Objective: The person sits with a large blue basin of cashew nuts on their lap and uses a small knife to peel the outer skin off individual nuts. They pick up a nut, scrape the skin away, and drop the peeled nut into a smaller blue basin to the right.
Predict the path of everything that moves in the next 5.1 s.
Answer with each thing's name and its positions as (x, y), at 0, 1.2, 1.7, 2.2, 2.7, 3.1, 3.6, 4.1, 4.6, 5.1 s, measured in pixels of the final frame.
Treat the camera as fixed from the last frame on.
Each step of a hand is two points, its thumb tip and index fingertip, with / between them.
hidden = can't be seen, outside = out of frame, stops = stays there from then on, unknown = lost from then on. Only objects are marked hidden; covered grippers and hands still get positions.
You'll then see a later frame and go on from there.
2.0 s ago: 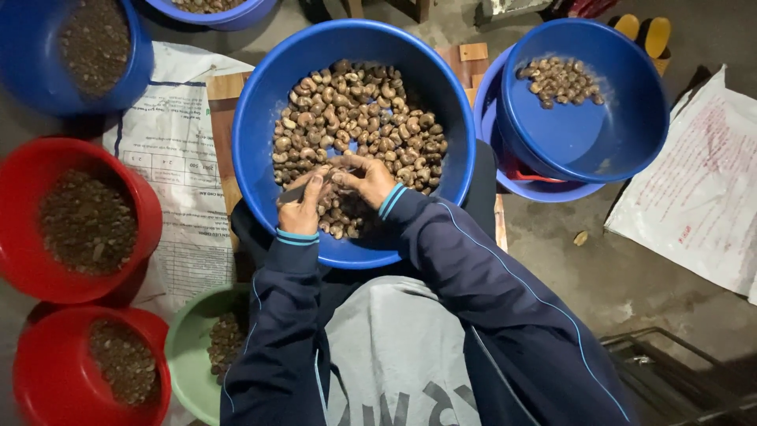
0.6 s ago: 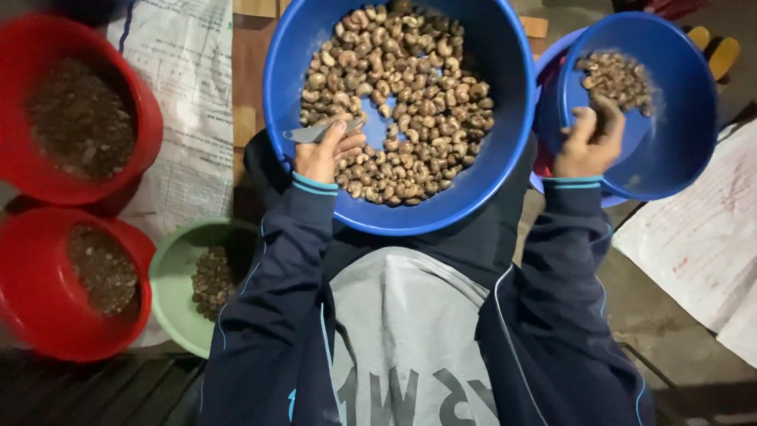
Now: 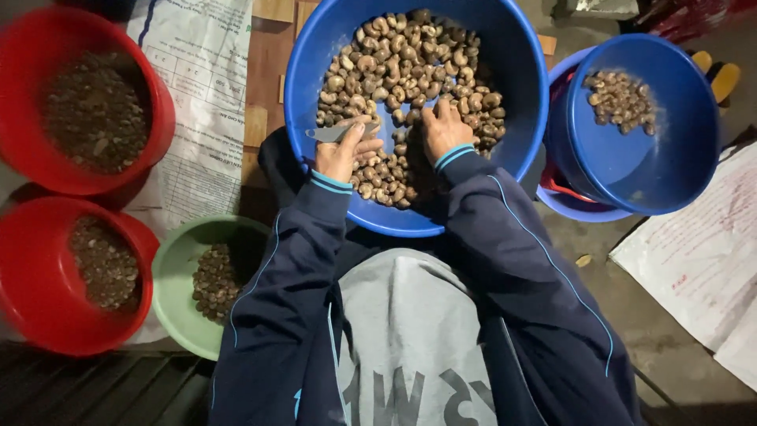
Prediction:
cashew nut: hidden (387, 133) (388, 135) (389, 133) (389, 135) (392, 133) (392, 136) (392, 137) (394, 138) (407, 133)
left hand: (360, 128)/(366, 121) (372, 131)/(378, 125) (372, 131)/(376, 125) (368, 132)/(373, 123) (375, 131)/(382, 122) (378, 134)/(384, 124) (370, 135)/(378, 125) (365, 135)/(372, 127) (366, 136)/(372, 130) (355, 129)/(361, 121)
right hand: (427, 121)/(430, 115) (385, 140)/(390, 124) (387, 142)/(394, 126) (389, 140)/(394, 127) (384, 140)/(387, 129) (387, 137)/(396, 122) (380, 142)/(393, 124) (378, 142)/(391, 125) (385, 146)/(397, 130) (394, 139)/(410, 123)

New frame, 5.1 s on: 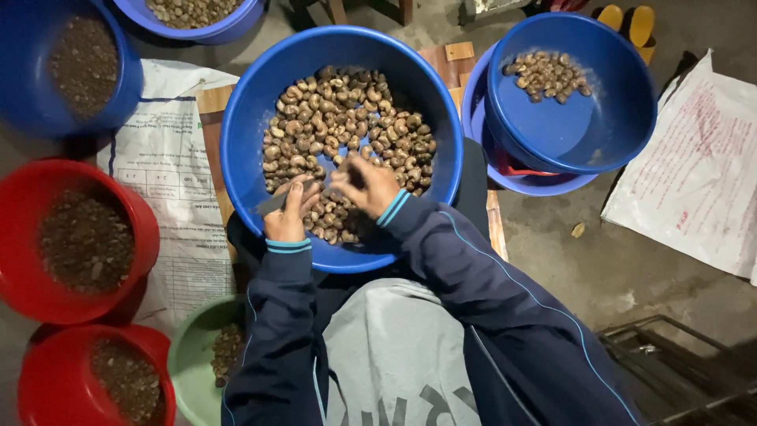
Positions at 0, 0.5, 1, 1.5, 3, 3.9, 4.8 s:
cashew nut: (338, 178) (455, 158) (558, 141) hidden hidden hidden hidden
right hand: (331, 186)/(341, 167) (540, 129)/(550, 137) (516, 117)/(523, 107) (361, 184)/(365, 170) (365, 207)/(363, 192) (364, 200)/(357, 184) (355, 202)/(356, 185)

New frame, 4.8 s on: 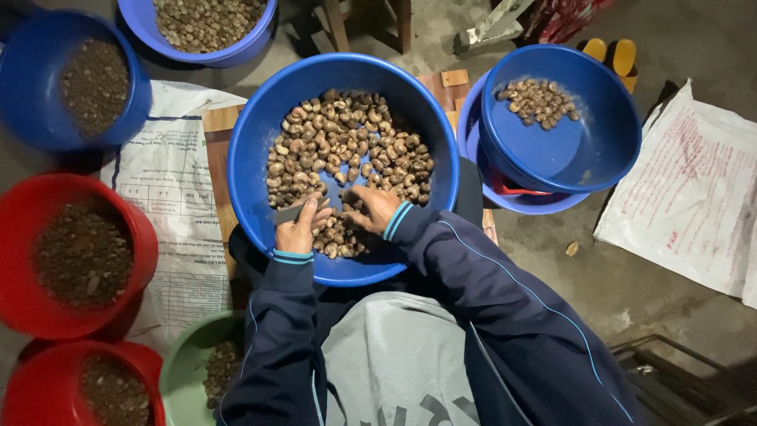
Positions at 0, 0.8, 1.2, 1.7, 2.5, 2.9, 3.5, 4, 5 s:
right hand: (354, 215)/(355, 200) (339, 217)/(340, 192) (341, 215)/(341, 190) (341, 216)/(339, 188) stops

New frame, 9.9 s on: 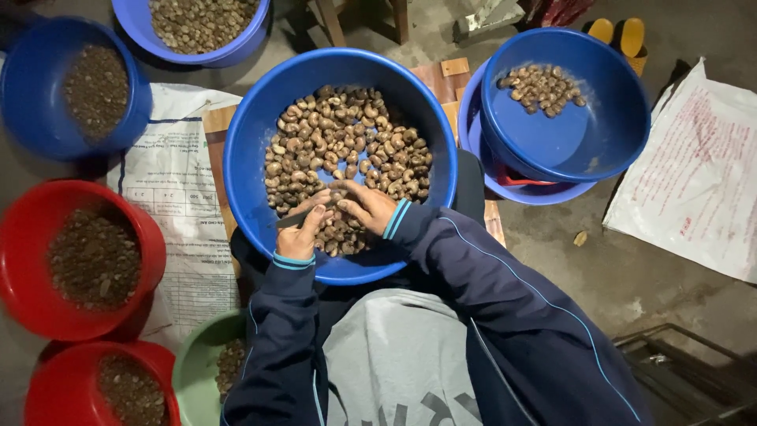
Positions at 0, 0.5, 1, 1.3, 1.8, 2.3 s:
right hand: (342, 201)/(331, 184) (337, 209)/(334, 187) (339, 212)/(340, 190) (339, 212)/(342, 189) (336, 215)/(341, 194) (343, 216)/(342, 188)

